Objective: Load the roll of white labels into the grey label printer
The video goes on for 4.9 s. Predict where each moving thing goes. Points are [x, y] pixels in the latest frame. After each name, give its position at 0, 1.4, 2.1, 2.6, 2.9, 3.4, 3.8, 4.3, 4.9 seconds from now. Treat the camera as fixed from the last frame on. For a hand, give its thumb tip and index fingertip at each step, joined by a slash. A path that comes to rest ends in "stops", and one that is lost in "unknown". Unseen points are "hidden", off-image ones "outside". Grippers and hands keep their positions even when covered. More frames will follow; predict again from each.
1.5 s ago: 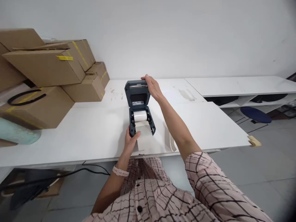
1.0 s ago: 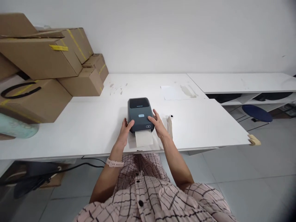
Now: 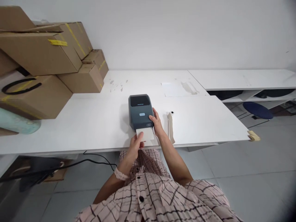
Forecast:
grey label printer: [141, 112] [141, 110] [140, 103] stops
large white label roll: [140, 108] [140, 108] [140, 108] [138, 110] [144, 105] [160, 106] stops
small white paper roll: [171, 114] [171, 114] [171, 114] [171, 114] [171, 114] [171, 114] [170, 116] [139, 111] [139, 114]
left hand: [145, 135]/[144, 140] [125, 114]/[127, 107] [133, 114]/[130, 108] [132, 114]/[131, 108] [132, 114]/[131, 108] [132, 114]/[130, 107] [132, 114]/[130, 107] [132, 114]/[130, 107] [134, 113]/[131, 107]
right hand: [150, 115]/[152, 108] [157, 112]/[155, 103] [141, 73]/[149, 63] [139, 115]/[130, 101] [147, 112]/[137, 96] [162, 110]/[160, 99] [170, 118]/[166, 115] [138, 113]/[134, 110] [140, 123]/[136, 120]

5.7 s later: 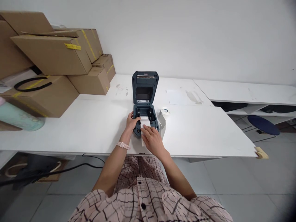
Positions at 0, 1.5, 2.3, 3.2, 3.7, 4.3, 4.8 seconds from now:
grey label printer: [145, 107] [145, 114] [146, 118] [146, 118] [146, 117] [147, 116] [145, 109]
right hand: [143, 135]/[140, 129] [158, 86]/[152, 81] [154, 124]/[158, 117] [155, 125]/[158, 119] [146, 127]/[145, 118] [162, 116]/[162, 105] [161, 82]/[162, 75]

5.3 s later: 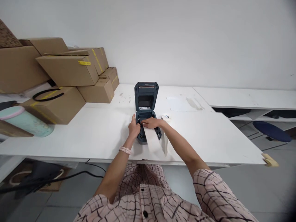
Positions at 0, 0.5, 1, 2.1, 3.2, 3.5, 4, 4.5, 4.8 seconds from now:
grey label printer: [147, 114] [147, 114] [147, 114] [147, 114] [147, 114] [147, 114] [148, 120] [147, 124] [147, 123]
large white label roll: [166, 120] [166, 120] [166, 120] [145, 119] [148, 121] stops
small white paper roll: [147, 125] [191, 132] [177, 129] stops
left hand: [138, 125]/[134, 114] [138, 124]/[136, 115] [138, 125]/[135, 114] [138, 125]/[136, 114] [141, 125]/[136, 119] [147, 134]/[136, 126] [140, 133]/[129, 129] unknown
right hand: [144, 125]/[141, 124] [191, 134]/[187, 126] [180, 131]/[177, 121] [146, 125]/[143, 117] [145, 139]/[143, 132] [160, 94]/[159, 87] [164, 106]/[160, 97] [158, 129]/[159, 124] [158, 130]/[158, 124]

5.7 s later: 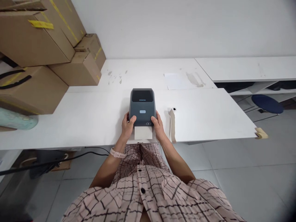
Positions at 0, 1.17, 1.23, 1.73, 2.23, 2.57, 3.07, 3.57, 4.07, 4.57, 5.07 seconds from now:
grey label printer: [142, 108] [141, 107] [141, 107] [141, 109] [141, 103] [142, 98] stops
large white label roll: [139, 105] [139, 105] [139, 105] [139, 105] [139, 105] [139, 105] [140, 104] [159, 92] [165, 100] stops
small white paper roll: [173, 110] [173, 110] [173, 110] [173, 110] [173, 110] [173, 110] [173, 110] [173, 110] [173, 110] [168, 105] [140, 110]
left hand: [135, 116]/[132, 112] [126, 124]/[126, 121] [127, 121]/[126, 116] [129, 118]/[128, 110] [129, 101]/[128, 97] [133, 109]/[131, 104] [133, 108]/[131, 104] [133, 108]/[131, 103] [133, 108]/[131, 103] stops
right hand: [152, 116]/[154, 109] [137, 119]/[135, 113] [138, 120]/[138, 113] [154, 120]/[156, 111] [147, 82]/[158, 67] [145, 64]/[155, 46] [138, 110]/[131, 95] [160, 97]/[157, 78] [172, 102]/[172, 89] [165, 110]/[159, 103] [142, 113]/[134, 109]

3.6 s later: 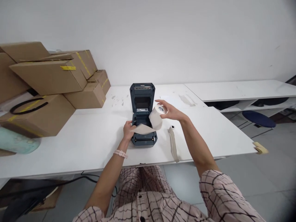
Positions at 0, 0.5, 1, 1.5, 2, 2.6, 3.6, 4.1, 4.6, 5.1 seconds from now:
grey label printer: [143, 117] [143, 117] [143, 117] [143, 117] [143, 117] [143, 117] [144, 127] stops
large white label roll: [158, 113] [164, 119] stops
small white paper roll: [172, 128] [172, 128] [166, 123] [142, 128] stops
left hand: [135, 127]/[133, 123] [135, 127]/[133, 122] [136, 129]/[133, 123] [136, 128]/[133, 123] [137, 127]/[133, 123] [144, 136]/[133, 128] [140, 133]/[134, 127] [141, 134]/[134, 128] [138, 145]/[134, 143] [145, 149]/[143, 160]
right hand: [159, 117]/[155, 101] [170, 120]/[169, 110] [164, 128]/[159, 121] [143, 131]/[136, 128] [146, 144]/[140, 139] [148, 139]/[142, 132] [153, 136]/[149, 130] [154, 134]/[157, 126] [154, 133]/[157, 126] [150, 137]/[152, 125]

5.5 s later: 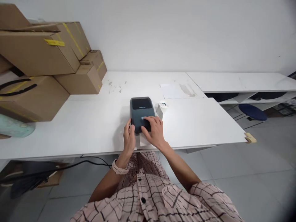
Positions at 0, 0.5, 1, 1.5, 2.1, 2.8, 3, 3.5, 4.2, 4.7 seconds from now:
grey label printer: [142, 115] [143, 112] [142, 105] stops
large white label roll: [163, 107] [163, 107] [163, 107] [163, 107] [163, 107] [163, 107] [165, 108] [161, 97] [141, 113] [141, 111]
small white paper roll: [142, 117] [142, 117] [141, 114] [142, 114] [180, 122] [171, 113] stops
left hand: [131, 125]/[130, 119] [134, 112]/[127, 104] [134, 116]/[129, 104] [133, 116]/[128, 104] [133, 116]/[129, 105] [133, 116]/[130, 105] stops
right hand: [143, 127]/[143, 118] [159, 95]/[160, 86] [138, 108]/[139, 109] [141, 114]/[138, 116] [181, 125]/[175, 120] [174, 113]/[174, 104] [167, 111]/[164, 100] [163, 92]/[157, 90] [136, 118]/[133, 110] [141, 130]/[138, 123]

